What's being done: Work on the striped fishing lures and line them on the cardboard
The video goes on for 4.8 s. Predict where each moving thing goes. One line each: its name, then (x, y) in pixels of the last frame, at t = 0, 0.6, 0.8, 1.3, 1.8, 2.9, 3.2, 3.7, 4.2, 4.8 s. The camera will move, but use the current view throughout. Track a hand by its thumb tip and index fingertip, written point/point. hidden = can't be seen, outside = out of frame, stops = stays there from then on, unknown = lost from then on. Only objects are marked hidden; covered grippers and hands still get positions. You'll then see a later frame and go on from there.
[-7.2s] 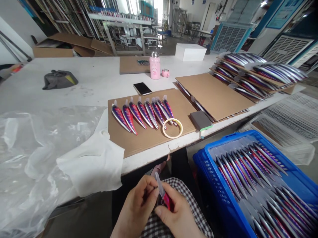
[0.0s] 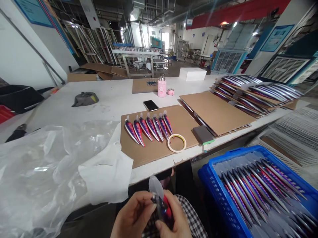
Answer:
right hand: (159, 226)/(163, 194) (163, 226)/(163, 193) (166, 222)/(165, 193) (160, 227)/(160, 195) (160, 227)/(164, 194) (159, 225)/(161, 193) (164, 224)/(161, 193) (165, 223)/(166, 195) stops

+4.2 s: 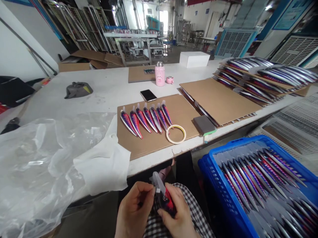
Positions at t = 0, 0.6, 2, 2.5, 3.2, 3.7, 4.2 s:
striped fishing lure with clear lip: (165, 196) (164, 196) (165, 198) (166, 197) (167, 195) (167, 192) (165, 188)
left hand: (155, 190)/(152, 191) (154, 192)/(152, 192) (154, 192)/(157, 191) (157, 193)/(158, 192) (158, 185)/(160, 185) (154, 186)/(157, 181) (155, 190)/(160, 188)
right hand: (165, 209)/(166, 186) (165, 209)/(164, 185) (162, 222)/(161, 187) (162, 217)/(165, 187) (166, 215)/(167, 185) (167, 210)/(168, 183) (161, 199)/(158, 190)

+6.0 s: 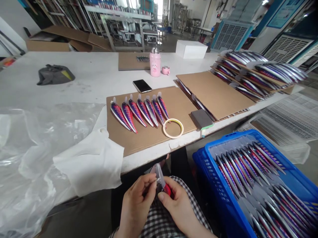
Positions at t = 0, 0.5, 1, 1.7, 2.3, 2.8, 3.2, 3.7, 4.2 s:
striped fishing lure with clear lip: (163, 184) (163, 183) (162, 184) (162, 186) (161, 191) (161, 194) (158, 193) (161, 193) (161, 194)
left hand: (155, 183)/(156, 179) (156, 184)/(157, 182) (155, 184)/(156, 181) (154, 185)/(158, 185) (153, 188)/(152, 196) (151, 192)/(148, 198) (149, 191)/(149, 193) (155, 196)/(158, 201) (151, 193)/(150, 205)
right hand: (158, 194)/(156, 181) (158, 195)/(155, 179) (157, 196)/(154, 182) (158, 196)/(153, 183) (157, 203)/(153, 187) (156, 208)/(152, 190) (153, 206)/(149, 192) (154, 202)/(151, 192) (156, 207)/(152, 191)

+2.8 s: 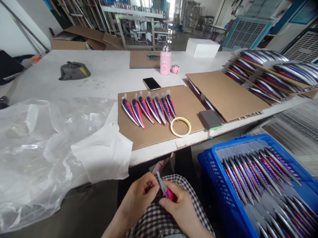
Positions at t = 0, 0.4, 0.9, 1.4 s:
left hand: (156, 187)/(153, 192) (154, 185)/(154, 187) (160, 191)/(162, 195) (157, 187)/(155, 199)

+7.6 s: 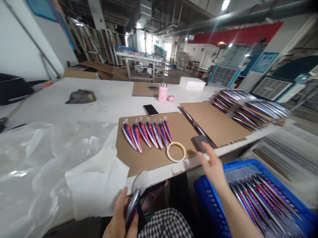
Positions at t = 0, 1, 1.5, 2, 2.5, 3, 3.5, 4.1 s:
striped fishing lure with clear lip: (134, 202) (136, 198) (138, 198) stops
dark gray sanding sponge: (200, 143) (200, 144) (156, 180) (154, 180) (156, 175) (155, 176) (151, 184) (154, 198)
light green utility knife: (206, 156) (201, 153) (199, 151) stops
left hand: (131, 212)/(124, 190) (132, 212)/(139, 190) (134, 212)/(140, 190) (133, 215)/(141, 190) (133, 215)/(140, 190) (133, 215)/(139, 190) (132, 217)/(143, 195) (134, 217)/(142, 194)
right hand: (198, 154)/(199, 145) (199, 147)/(201, 140) (167, 191)/(155, 178) (163, 192)/(152, 181) (163, 191)/(152, 180) (163, 190)/(152, 180) (162, 191)/(151, 181) (165, 207)/(155, 193)

